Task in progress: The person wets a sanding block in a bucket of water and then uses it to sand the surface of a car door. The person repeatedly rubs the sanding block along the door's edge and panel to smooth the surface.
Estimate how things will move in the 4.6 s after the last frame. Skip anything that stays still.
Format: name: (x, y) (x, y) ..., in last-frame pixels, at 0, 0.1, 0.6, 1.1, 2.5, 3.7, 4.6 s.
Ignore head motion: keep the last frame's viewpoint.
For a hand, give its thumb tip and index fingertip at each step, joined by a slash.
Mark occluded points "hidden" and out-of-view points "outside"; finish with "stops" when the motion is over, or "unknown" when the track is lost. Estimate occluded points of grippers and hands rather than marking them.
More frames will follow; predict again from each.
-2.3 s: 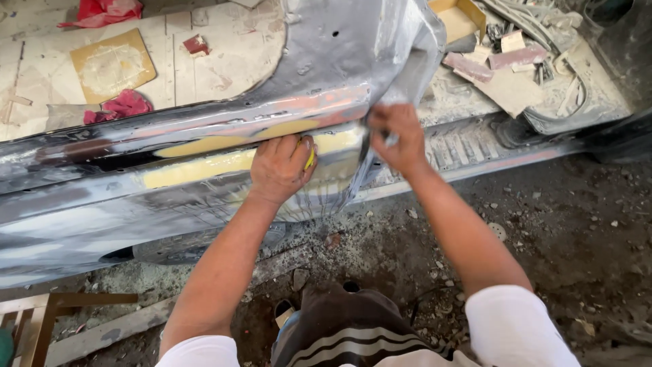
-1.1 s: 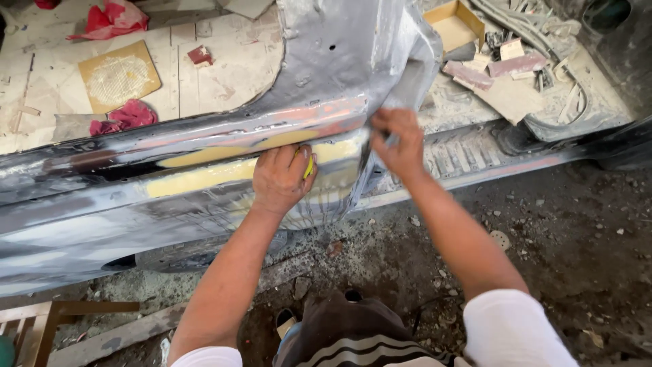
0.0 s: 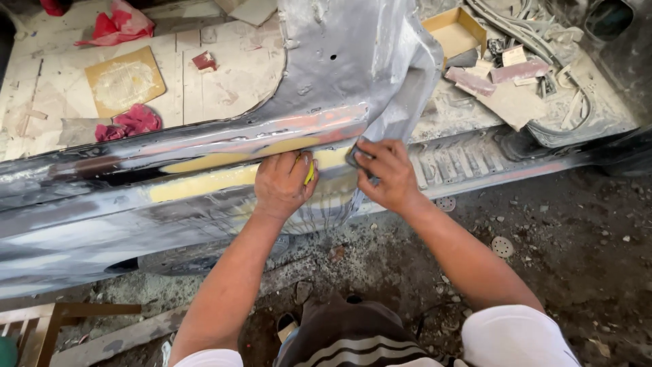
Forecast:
dark sanding block: (356, 157) (375, 149) (365, 147) (334, 166) (288, 169) (262, 176) (388, 153)
yellow and grey sponge cloth: (309, 172) (308, 171) (306, 171) (304, 172) (263, 178) (222, 185) hidden
left hand: (312, 163)/(307, 153) (313, 166)/(308, 155) (313, 164)/(307, 155) (312, 165)/(306, 155) (271, 165)/(266, 157) (229, 171)/(223, 164) (338, 176)/(340, 169)
right hand: (362, 169)/(359, 156) (370, 149)/(365, 136) (365, 158)/(366, 145) (331, 186)/(327, 176) (294, 195)/(286, 187) (275, 200)/(259, 187) (387, 166)/(392, 151)

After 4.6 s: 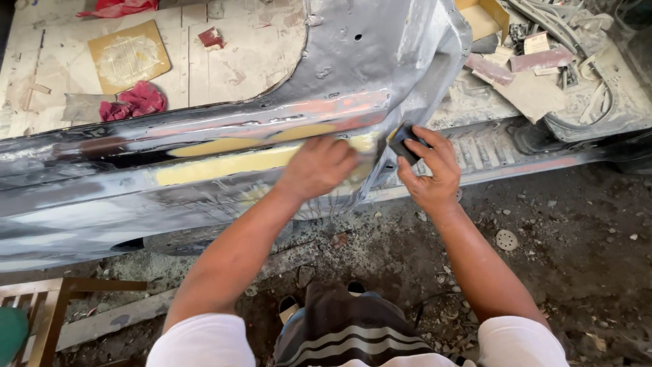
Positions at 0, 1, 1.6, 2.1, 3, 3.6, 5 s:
dark sanding block: (404, 143) (323, 154) (372, 142) (414, 107) (324, 159) (289, 161) (272, 163)
yellow and grey sponge cloth: hidden (254, 166) (264, 162) (310, 163) (219, 172) (106, 190) (104, 194)
left hand: (350, 165)/(353, 157) (259, 153)/(251, 152) (271, 147)/(262, 146) (317, 153)/(308, 149) (226, 172)/(219, 159) (104, 174)/(99, 179) (105, 178)/(98, 179)
right hand: (402, 157)/(409, 141) (327, 174)/(326, 159) (372, 154)/(374, 138) (399, 122)/(402, 109) (324, 174)/(324, 160) (292, 178)/(287, 165) (274, 181)/(270, 170)

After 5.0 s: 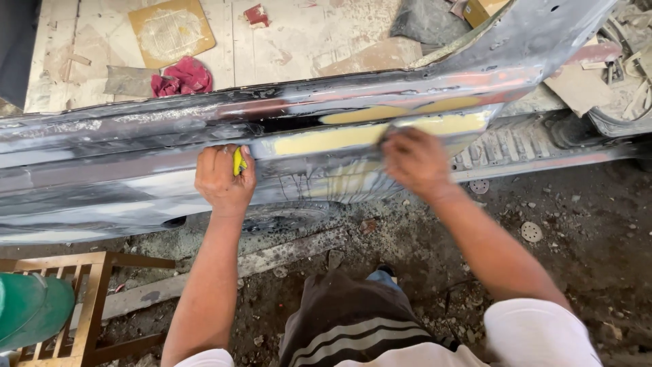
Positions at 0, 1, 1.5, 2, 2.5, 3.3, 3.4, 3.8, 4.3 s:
dark sanding block: (390, 140) (311, 154) (257, 156) (312, 151) (421, 135) (481, 134) (484, 136) (505, 144) (418, 164)
yellow and grey sponge cloth: (238, 161) (214, 159) (219, 156) (218, 156) (251, 157) (349, 150) (414, 152) (454, 151) (331, 192)
left hand: (241, 145)/(234, 146) (222, 143)/(216, 149) (226, 142)/(220, 147) (223, 141)/(218, 143) (254, 144)/(246, 145) (352, 142)/(346, 137) (413, 151)/(412, 139) (457, 148)/(454, 139) (349, 180)/(339, 172)
right hand: (388, 158)/(388, 147) (332, 167)/(308, 159) (277, 179)/(259, 161) (333, 166)/(311, 157) (421, 150)/(425, 136) (469, 148)/(477, 133) (479, 150)/(488, 135) (500, 151)/(509, 136) (414, 181)/(420, 163)

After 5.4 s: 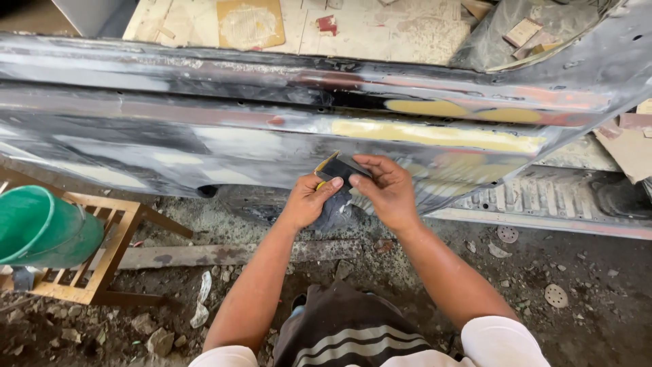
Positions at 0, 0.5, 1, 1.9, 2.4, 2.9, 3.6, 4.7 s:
dark sanding block: (341, 169) (338, 161) (342, 156) (307, 146) (270, 136) (312, 123) (359, 133) (339, 135)
yellow and grey sponge cloth: (326, 194) (337, 183) (348, 178) (401, 137) (294, 111) (457, 131) (469, 135) (447, 132)
left hand: (338, 182)/(342, 185) (340, 170)/(348, 163) (336, 174)/(346, 152) (309, 143)/(297, 129) (280, 143)/(257, 123) (322, 143)/(309, 118) (369, 141)/(349, 132) (354, 138)/(334, 126)
right hand: (356, 180)/(355, 158) (343, 196)/(354, 158) (358, 171)/(358, 157) (391, 140)/(409, 131) (293, 137)/(282, 119) (452, 144)/(453, 139) (466, 143)/(472, 137) (442, 136)/(446, 130)

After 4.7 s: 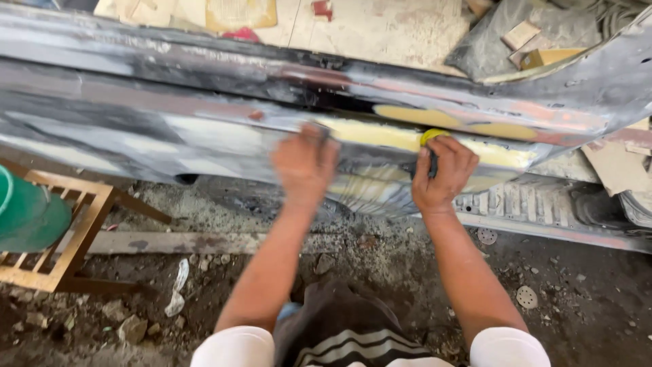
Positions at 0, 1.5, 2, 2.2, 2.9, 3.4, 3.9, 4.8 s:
dark sanding block: (321, 137) (376, 139) (376, 141) (294, 125) (348, 137) (348, 133) (336, 126) (368, 143)
yellow and grey sponge cloth: (433, 142) (417, 144) (419, 145) (423, 144) (419, 145) (426, 144) (429, 143) (467, 152)
left hand: (337, 141)/(316, 126) (359, 152)/(371, 134) (361, 158)/(375, 141) (300, 147)/(309, 128) (345, 153)/(355, 137) (343, 158)/(351, 140) (333, 142)/(339, 124) (353, 158)/(372, 141)
right hand: (427, 146)/(432, 140) (416, 149)/(421, 143) (417, 150)/(422, 143) (417, 150)/(423, 143) (414, 150)/(420, 145) (423, 147)/(429, 142) (422, 152)/(429, 147) (462, 157)/(469, 152)

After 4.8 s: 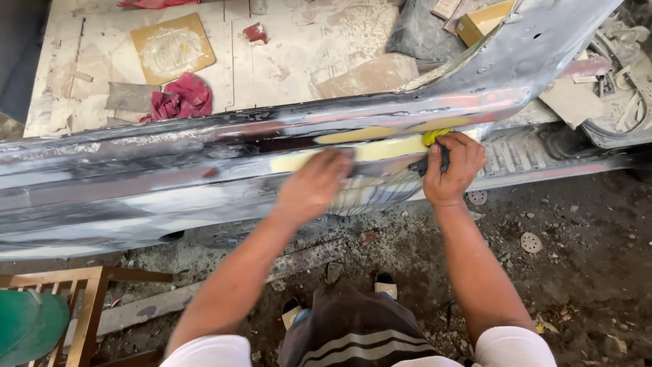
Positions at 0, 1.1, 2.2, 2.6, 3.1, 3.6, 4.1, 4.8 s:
dark sanding block: (342, 160) (298, 166) (391, 156) (317, 164) (218, 182) (239, 181) (393, 157) (441, 144)
yellow and grey sponge cloth: (435, 141) (442, 138) (450, 144) (447, 143) (327, 152) (298, 157) (453, 138) (464, 137)
left hand: (333, 178)/(345, 157) (296, 185)/(304, 169) (385, 174)/(397, 150) (315, 176)/(324, 161) (236, 195)/(222, 179) (256, 190)/(236, 178) (376, 174)/(386, 151) (433, 167)/(437, 143)
right hand: (432, 146)/(437, 140) (443, 142)/(449, 136) (449, 147)/(455, 143) (447, 143)/(453, 138) (327, 164)/(328, 158) (305, 170)/(297, 163) (450, 140)/(456, 137) (459, 138)/(464, 134)

